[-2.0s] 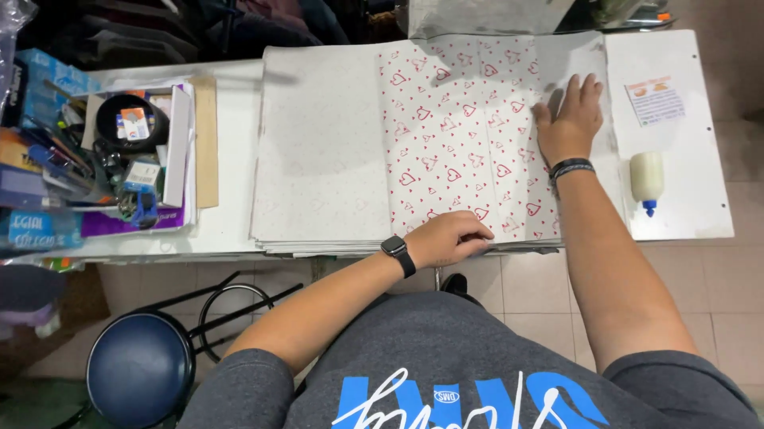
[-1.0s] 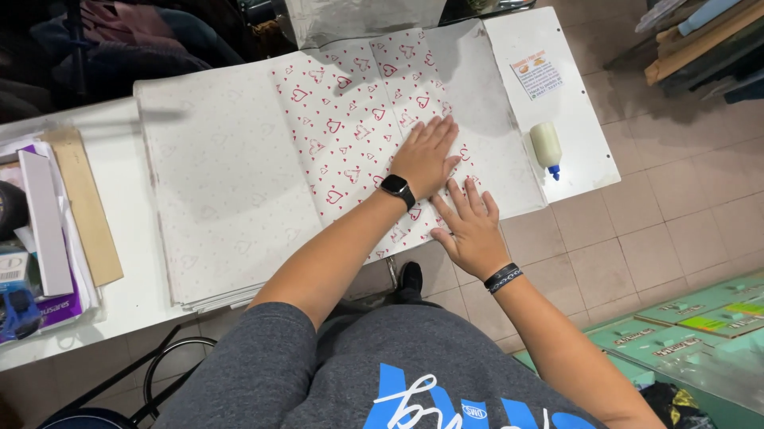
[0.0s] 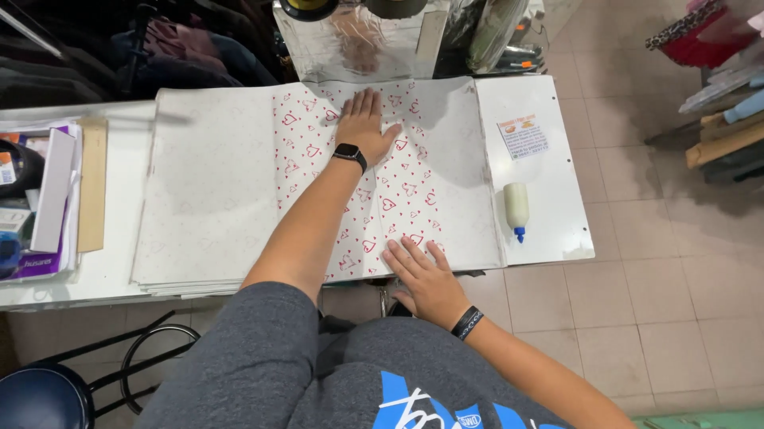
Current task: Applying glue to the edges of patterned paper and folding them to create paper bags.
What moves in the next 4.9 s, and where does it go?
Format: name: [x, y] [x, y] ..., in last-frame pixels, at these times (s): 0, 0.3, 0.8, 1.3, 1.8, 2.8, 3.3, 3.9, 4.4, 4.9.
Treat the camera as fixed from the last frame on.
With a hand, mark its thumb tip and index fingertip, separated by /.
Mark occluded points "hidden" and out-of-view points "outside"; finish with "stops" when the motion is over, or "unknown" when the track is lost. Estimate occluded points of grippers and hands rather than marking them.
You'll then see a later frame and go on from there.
heart-patterned paper bag: [356, 179] [358, 185] [355, 181] [356, 185] [356, 185] [352, 183] [360, 192] [352, 189] [344, 181] [345, 192]
left hand: [399, 125]/[376, 92] [389, 159]/[379, 127] [389, 221]/[389, 184] [381, 249]/[391, 223] [379, 276]/[394, 261] [429, 226]/[443, 204] [424, 145]/[419, 104] [411, 127]/[408, 95] [354, 172]/[353, 139] [293, 228]/[258, 198]
right hand: [393, 292]/[383, 253] [394, 295]/[381, 258] [394, 289]/[381, 260] [391, 294]/[386, 276] [394, 305]/[395, 299] [389, 308]/[380, 255] [378, 302]/[381, 253] [394, 283]/[399, 267] [367, 321]/[369, 318] [393, 396]/[394, 383]

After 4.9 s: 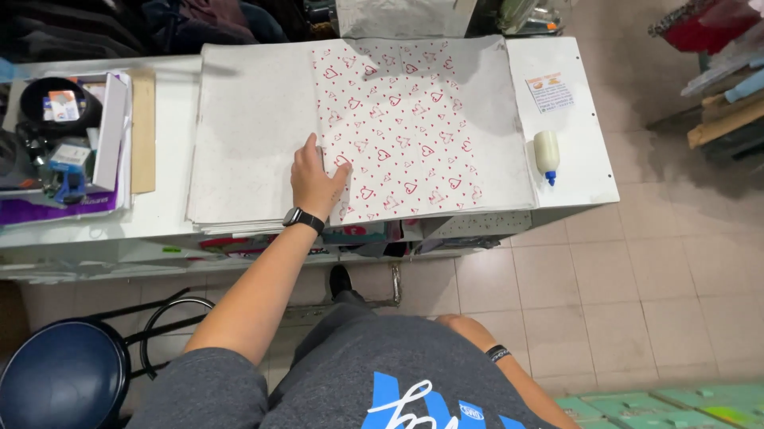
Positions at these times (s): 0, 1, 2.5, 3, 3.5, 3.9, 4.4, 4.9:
heart-patterned paper bag: [396, 129] [388, 147] [480, 359] [531, 308] [504, 249] [493, 231] [495, 224] [500, 221]
left hand: [347, 163]/[314, 135] [347, 237]/[353, 256] [429, 333]/[413, 336] [488, 290]/[475, 293] [448, 275]/[441, 276] [372, 336]/[369, 344] [387, 337]/[384, 342] [393, 337]/[384, 339]
right hand: [433, 335]/[431, 325] [418, 336]/[417, 330] [498, 428]/outside [538, 366]/[539, 367] [518, 277]/[515, 277] [506, 251]/[503, 260] [511, 222]/[496, 234] [501, 218]/[495, 233]

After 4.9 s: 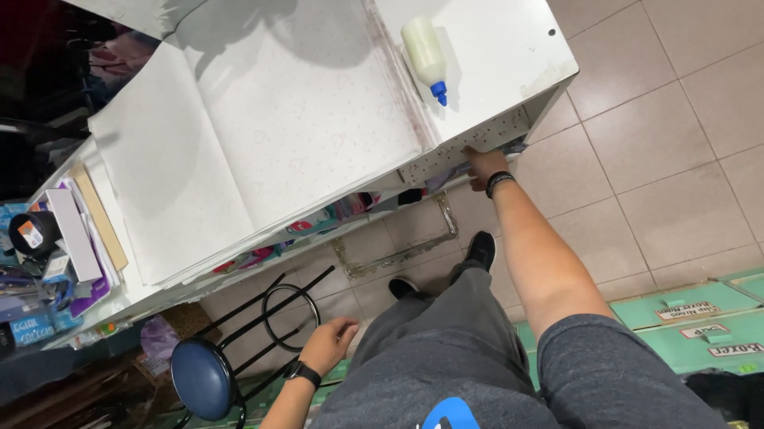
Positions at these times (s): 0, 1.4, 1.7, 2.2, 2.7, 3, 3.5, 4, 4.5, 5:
glue bottle with blue nozzle: [424, 55] [424, 55] [424, 55] [424, 55] [424, 55] [426, 53] [425, 56] [425, 58] [428, 55] outside
left hand: [356, 327]/[358, 325] [236, 280]/[250, 274] [198, 245]/[208, 240] [230, 230]/[242, 219] [292, 199]/[302, 184] [372, 190]/[376, 134] [378, 150]/[386, 107] [359, 130]/[367, 123] [357, 132]/[368, 127] [327, 42]/[323, 20]
right hand: [462, 144]/[472, 160] [405, 241]/[425, 236] [356, 236]/[376, 230] [399, 258]/[417, 256] [455, 67]/[464, 72] [399, 46]/[441, 24] [385, 54]/[438, 26] [389, 54]/[435, 30] [397, 50]/[433, 52] outside

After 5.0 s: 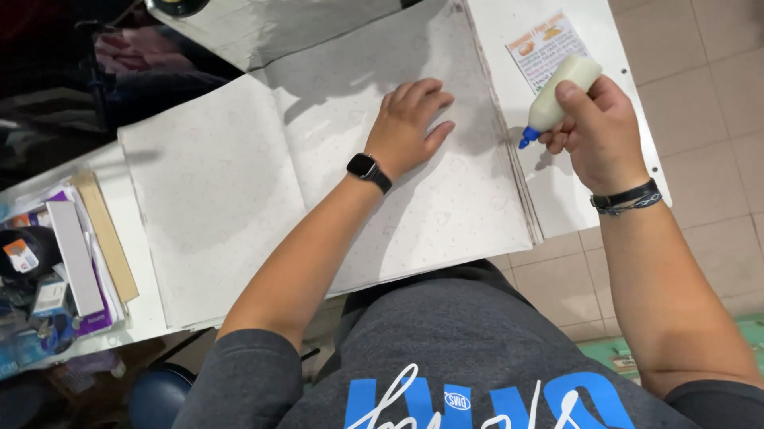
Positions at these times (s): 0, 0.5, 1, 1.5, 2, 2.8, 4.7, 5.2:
glue bottle with blue nozzle: [562, 97] outside outside outside outside outside [521, 126] [536, 173]
left hand: [449, 126]/[449, 105] [470, 97]/[436, 15] [463, 76]/[446, 26] [462, 69]/[434, 29] [459, 68]/[433, 28] [460, 64]/[437, 22] unknown
right hand: [561, 84]/[556, 90] outside outside outside outside outside [489, 131]/[515, 123] [504, 180]/[529, 166]

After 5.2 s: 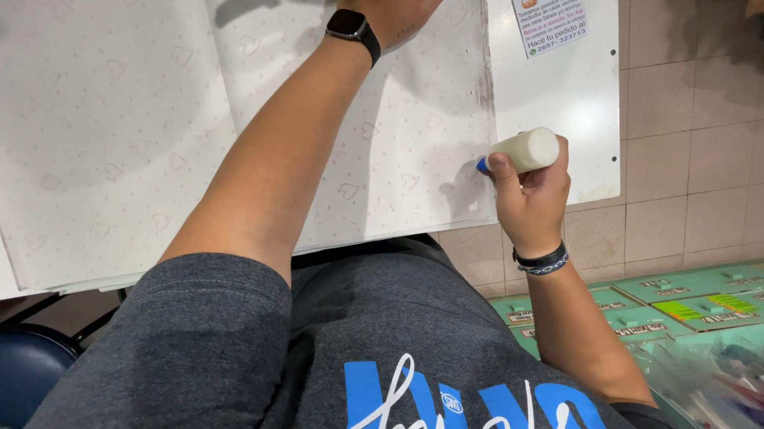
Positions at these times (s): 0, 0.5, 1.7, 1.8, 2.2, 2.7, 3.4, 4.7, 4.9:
glue bottle with blue nozzle: [522, 153] [523, 193] [549, 145] [549, 145] [549, 144] [557, 130] outside outside outside
right hand: [494, 156]/[520, 144] [499, 195]/[522, 181] [557, 133]/[543, 141] [555, 132]/[544, 137] [557, 131]/[545, 137] [572, 117]/[554, 116] outside outside outside

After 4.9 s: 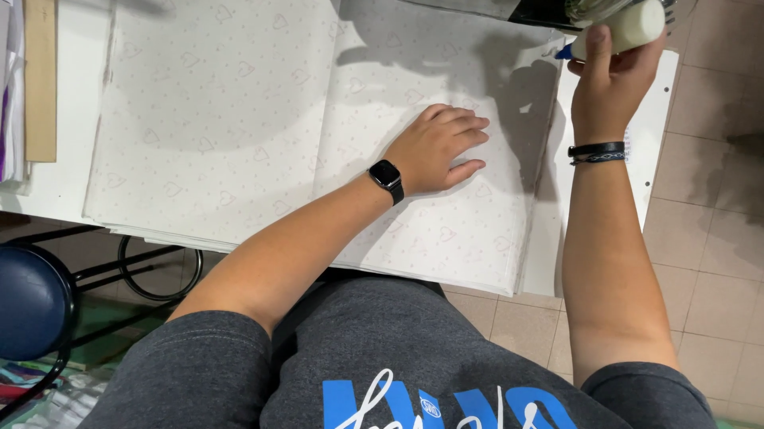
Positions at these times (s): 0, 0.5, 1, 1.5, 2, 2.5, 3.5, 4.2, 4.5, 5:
glue bottle with blue nozzle: [617, 31] [595, 100] [603, 103] [707, 132] [620, 176] [558, 163] [238, 171] [37, 213] [32, 216] [58, 220]
left hand: [482, 165]/[485, 140] [482, 163]/[485, 140] [481, 161]/[484, 141] [449, 174]/[459, 148] [270, 194]/[280, 189] [119, 191]/[125, 177] [77, 194]/[85, 169] [94, 197]/[85, 172] [96, 196]/[85, 172] [84, 195]/[72, 175]
right hand: [602, 26]/[629, 11] [578, 96]/[596, 97] [590, 102]/[612, 88] [737, 134]/[720, 119] [649, 191]/[604, 164] [546, 148]/[570, 156] [227, 173]/[240, 145] [20, 233]/[44, 197] [12, 238]/[43, 200] [38, 235]/[68, 203]

